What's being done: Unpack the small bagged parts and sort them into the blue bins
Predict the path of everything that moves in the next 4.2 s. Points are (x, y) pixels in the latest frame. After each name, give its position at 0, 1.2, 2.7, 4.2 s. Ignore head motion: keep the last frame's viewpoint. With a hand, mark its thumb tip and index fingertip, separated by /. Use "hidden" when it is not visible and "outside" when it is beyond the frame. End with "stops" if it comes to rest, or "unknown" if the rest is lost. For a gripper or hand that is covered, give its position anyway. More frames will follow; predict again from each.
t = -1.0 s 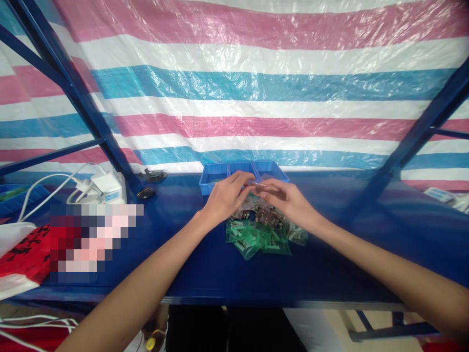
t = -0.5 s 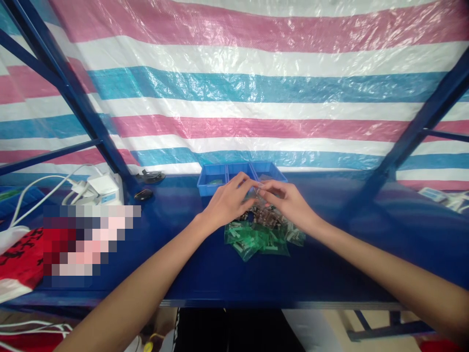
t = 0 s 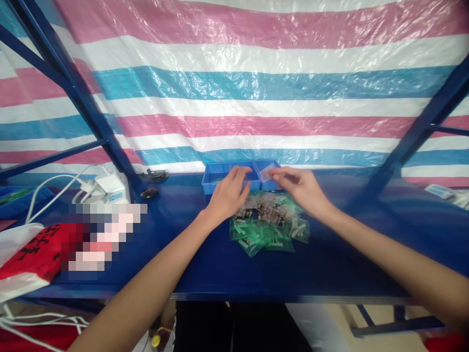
left hand: (250, 184)/(253, 175) (250, 193)/(256, 191) (257, 190)/(254, 198) (263, 190)/(260, 185)
right hand: (272, 176)/(267, 175) (269, 180)/(262, 181) (291, 200)/(282, 198) (266, 191)/(279, 202)

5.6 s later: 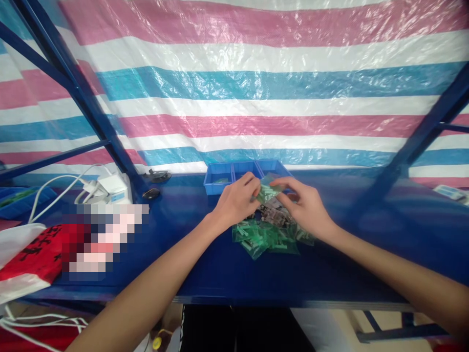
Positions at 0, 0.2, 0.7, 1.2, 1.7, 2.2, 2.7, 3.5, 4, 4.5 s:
small green bag of parts: (267, 192) (269, 188) (273, 184) (272, 189) (270, 186) (273, 186) hidden hidden (221, 179) (221, 179)
left hand: (254, 195)/(254, 197) (256, 193)/(254, 197) (268, 190)/(265, 191) (278, 201)/(272, 198) (266, 184)/(265, 179) (271, 201)/(276, 175) (235, 172)/(243, 166) (237, 182)/(241, 181) (261, 204)/(261, 203) (263, 210)/(262, 205)
right hand: (278, 193)/(271, 187) (280, 192)/(274, 188) (272, 192)/(278, 200) (277, 185)/(274, 178) (271, 193)/(271, 203) (273, 190)/(283, 203) (271, 196)/(265, 196) (273, 202)/(269, 204) stops

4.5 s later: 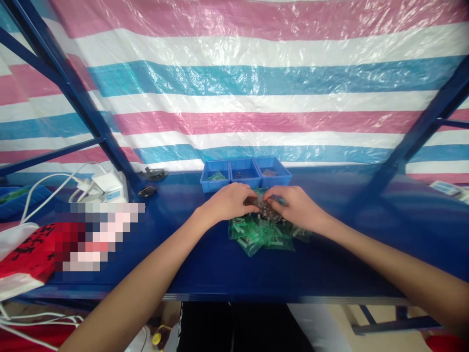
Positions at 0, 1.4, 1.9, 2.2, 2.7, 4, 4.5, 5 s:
small clear pinkish bag of parts: hidden (268, 185) (265, 184) (268, 186) (263, 188) (269, 173) stops
left hand: (259, 208)/(259, 202) (261, 192)/(264, 187) (264, 189)/(271, 177) (263, 191)/(273, 182) (258, 183)/(266, 174) (254, 206)/(258, 205) (261, 201)/(260, 203) (263, 190)/(263, 194)
right hand: (272, 200)/(263, 204) (266, 190)/(267, 174) (267, 190)/(264, 196) (269, 188)/(262, 191) (270, 187)/(266, 185) (269, 191)/(264, 194) (266, 200)/(263, 202) (263, 196)/(263, 201)

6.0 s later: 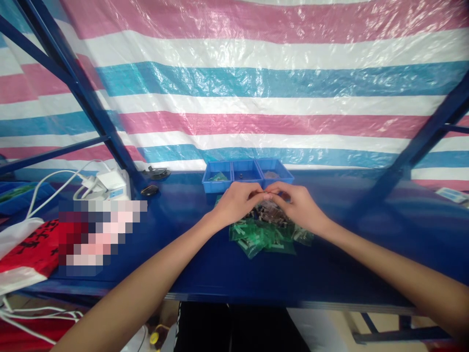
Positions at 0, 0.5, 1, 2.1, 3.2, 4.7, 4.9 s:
small clear bag of dark parts: (265, 196) (266, 196) (267, 195) (250, 170) (245, 175) stops
left hand: (271, 195)/(264, 202) (263, 193)/(267, 190) (266, 197)/(264, 197) (245, 193)/(244, 192) (245, 193)/(245, 193) (257, 192)/(263, 183) (257, 191)/(262, 188)
right hand: (269, 195)/(264, 196) (267, 194)/(270, 203) (269, 190)/(271, 204) (252, 168)/(251, 167) (261, 201)/(250, 191) (261, 184)/(263, 179) (261, 186)/(260, 180)

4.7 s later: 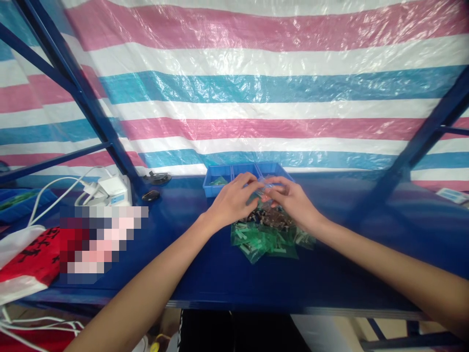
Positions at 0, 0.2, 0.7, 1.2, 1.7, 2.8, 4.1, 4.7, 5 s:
small clear pinkish bag of parts: (263, 190) (264, 190) (260, 188) (261, 189) (264, 189) (263, 186) (272, 178) stops
left hand: (258, 196)/(264, 187) (258, 194)/(263, 192) (254, 186)/(257, 183) (255, 189)/(261, 179) (253, 195)/(266, 171) (256, 190)/(263, 185) (246, 212)/(249, 205) (221, 205)/(237, 197) (223, 206)/(233, 196)
right hand: (262, 188)/(264, 183) (261, 189)/(260, 183) (265, 192)/(264, 172) (267, 189)/(261, 187) (266, 185)/(268, 191) (269, 183)/(262, 183) (261, 204)/(256, 206) (255, 215)/(247, 209) (254, 230)/(239, 217)

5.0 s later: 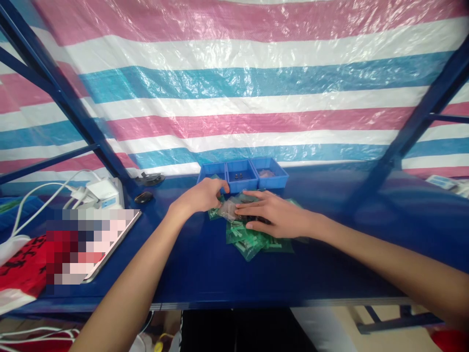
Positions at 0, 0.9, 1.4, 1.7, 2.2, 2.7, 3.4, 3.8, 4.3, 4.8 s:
small green bag of parts: (217, 206) (244, 191) (256, 188) (259, 186) (256, 189) (255, 184) (253, 179) (255, 184) (254, 187) (255, 178)
left hand: (217, 204)/(228, 194) (249, 177)/(243, 175) (252, 179)/(249, 202) (255, 184)/(240, 204) (261, 202)/(253, 179) (255, 186)/(242, 195) (255, 187)/(247, 171) (249, 192)/(256, 180) (255, 195)/(256, 177) (253, 185)/(247, 165)
right hand: (249, 228)/(234, 214) (257, 197)/(250, 186) (259, 183)/(269, 193) (261, 179)/(263, 183) (263, 176)/(263, 172) (270, 172)/(259, 197) (261, 177)/(267, 193) (260, 181)/(258, 193) (266, 180)/(259, 179) (258, 187)/(257, 197)

